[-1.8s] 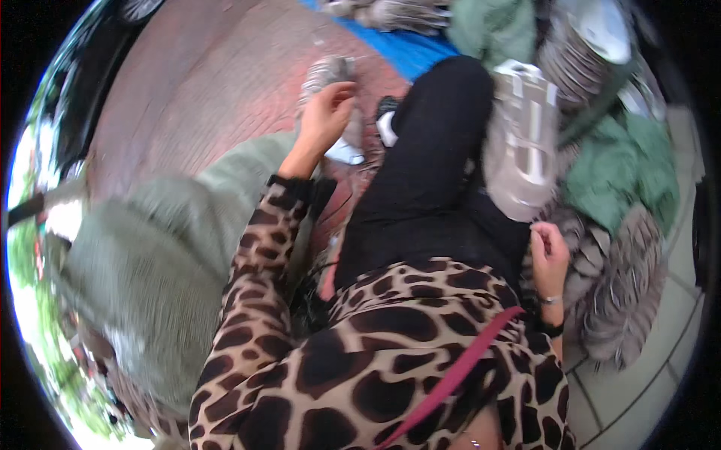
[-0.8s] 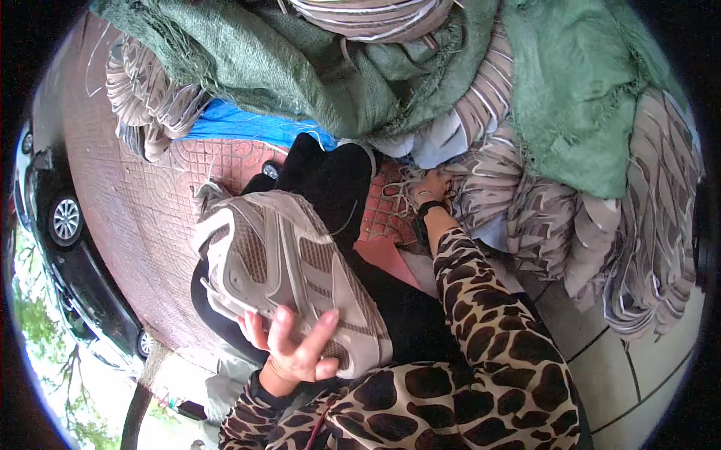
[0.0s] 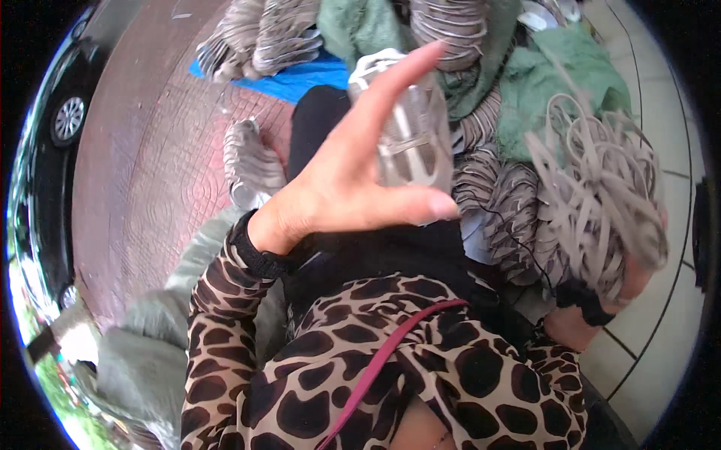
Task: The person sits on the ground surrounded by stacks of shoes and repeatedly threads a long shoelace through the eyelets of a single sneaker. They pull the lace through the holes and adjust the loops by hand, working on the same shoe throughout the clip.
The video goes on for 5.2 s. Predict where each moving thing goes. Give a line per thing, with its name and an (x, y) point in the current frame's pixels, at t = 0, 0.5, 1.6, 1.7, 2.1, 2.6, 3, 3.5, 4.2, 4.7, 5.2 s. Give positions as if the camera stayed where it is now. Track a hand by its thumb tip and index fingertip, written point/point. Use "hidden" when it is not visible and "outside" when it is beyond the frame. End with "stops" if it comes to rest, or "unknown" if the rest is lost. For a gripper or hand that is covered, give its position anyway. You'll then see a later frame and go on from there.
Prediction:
large bundle of beige shoelaces: (597, 191) (350, 230) (385, 222) stops
small bundle of beige shoelaces: hidden (257, 209) (325, 195) (307, 191) (150, 108) outside (370, 245) (392, 249) (379, 248) stops
single long beige shoelace: hidden hidden hidden hidden hidden hidden hidden (431, 152) (445, 162) (430, 146) (418, 143)
left hand: (443, 226)/(427, 44) (312, 267)/(328, 228) (318, 216)/(320, 214) (305, 203)/(307, 196) (176, 126)/(185, 89) unknown
right hand: (555, 262)/(576, 217) (395, 251)/(371, 201) (459, 267)/(446, 250) (454, 264)/(446, 252) (449, 174)/(460, 83) (596, 182)/(578, 157) (511, 257)/(507, 254) (460, 146)/(459, 137) (465, 157)/(457, 149) (443, 135)/(439, 135) (435, 136)/(437, 133)

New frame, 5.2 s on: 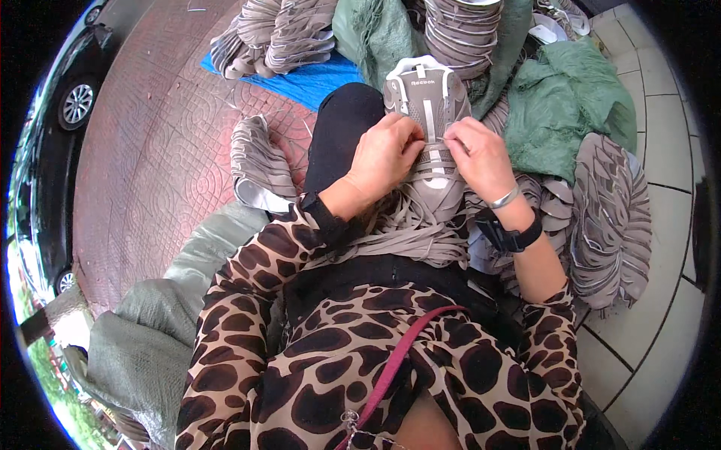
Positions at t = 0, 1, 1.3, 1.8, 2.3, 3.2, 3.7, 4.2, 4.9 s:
single long beige shoelace: (434, 146) (429, 149) (427, 145) (427, 149) (429, 145) (427, 139) (468, 157) (416, 142) (428, 149)
left hand: (419, 143)/(417, 136) (417, 149)/(414, 143) (415, 148)/(413, 141) (415, 151)/(414, 143) (415, 147)/(413, 138) (318, 96)/(326, 101) (83, 226)/(82, 229) (80, 239)/(77, 236) (391, 150)/(385, 148)
right hand: (451, 141)/(453, 138) (443, 147)/(444, 146) (440, 144)/(443, 144) (439, 150)/(441, 148) (444, 142)/(448, 139) (532, 139)/(530, 134) (655, 202)/(656, 194) (681, 219)/(681, 208) (454, 148)/(454, 153)

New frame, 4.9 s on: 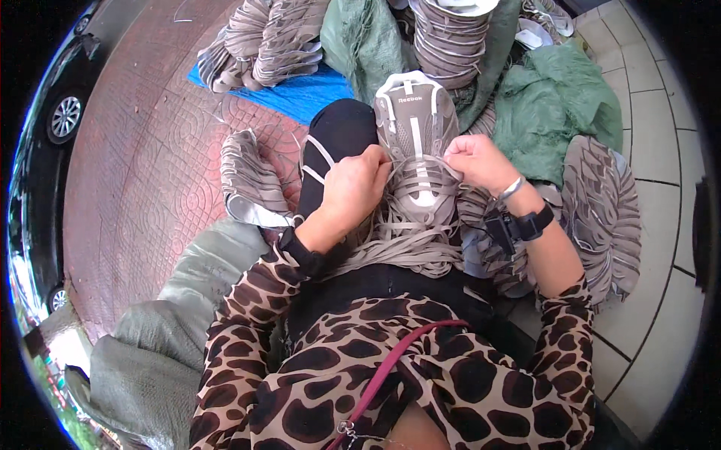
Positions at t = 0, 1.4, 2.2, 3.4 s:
left hand: (385, 165)/(378, 163) (393, 165)/(406, 140) (390, 160)/(386, 155) (401, 120)/(397, 126)
right hand: (445, 160)/(445, 164) (445, 155)/(438, 132) (436, 165)/(434, 147) (438, 154)/(439, 152)

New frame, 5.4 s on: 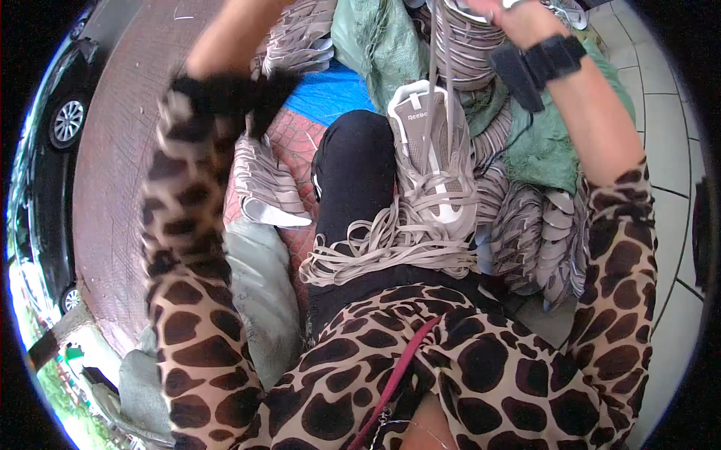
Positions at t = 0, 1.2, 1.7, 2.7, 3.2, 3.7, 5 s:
single long beige shoelace: (439, 124) (452, 110) (436, 129) (423, 154) (447, 176) (480, 212) (438, 172)
left hand: outside (457, 180)/(451, 162) (442, 252)/(466, 225) (365, 50)/(402, 65) (178, 50)/(202, 38) (86, 247)/(89, 240) (412, 168)/(402, 173)
right hand: outside outside outside (426, 60)/(425, 72) (641, 77)/(644, 88) (693, 222)/(696, 215) (466, 156)/(469, 160)

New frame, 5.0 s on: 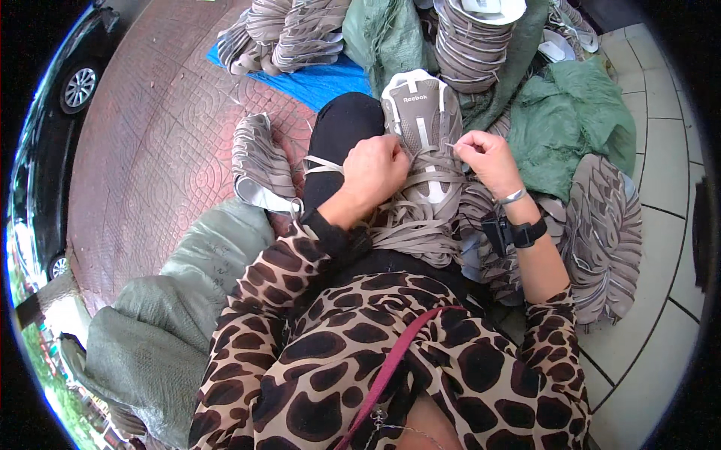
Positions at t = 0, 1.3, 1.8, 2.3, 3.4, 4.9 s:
single long beige shoelace: (428, 160) (430, 162) (416, 127) (420, 120) (435, 115) (430, 130)
left hand: (402, 153)/(391, 156) (407, 77)/(407, 81) outside unknown
right hand: (458, 147)/(461, 151) (441, 43)/(439, 48) outside outside outside outside

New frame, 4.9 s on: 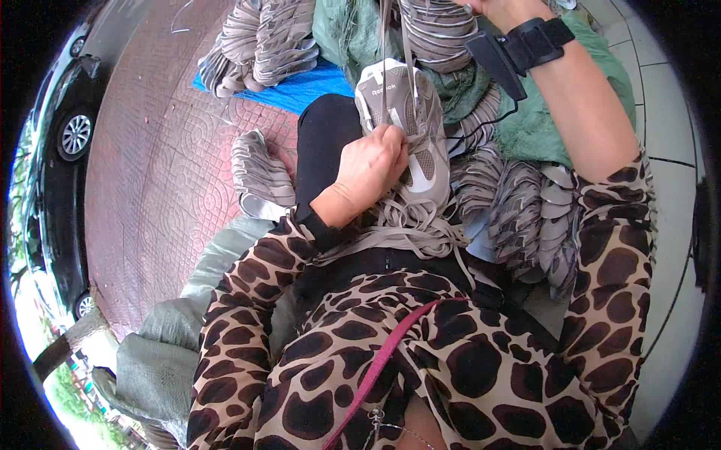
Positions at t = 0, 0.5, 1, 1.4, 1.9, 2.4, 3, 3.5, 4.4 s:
single long beige shoelace: (399, 118) (406, 107) (397, 111) (392, 116) (378, 117) (378, 121) (377, 122) (391, 135) (402, 129)
left hand: (405, 149)/(400, 143) (418, 159)/(415, 159) (372, 119)/(362, 98) (375, 41)/(399, 68) outside outside/(319, 8) outside (112, 135)/(129, 122) (343, 122)/(344, 122)
right hand: outside outside outside outside (403, 93)/(398, 90) (399, 137)/(406, 123) (374, 83)/(361, 92) unknown

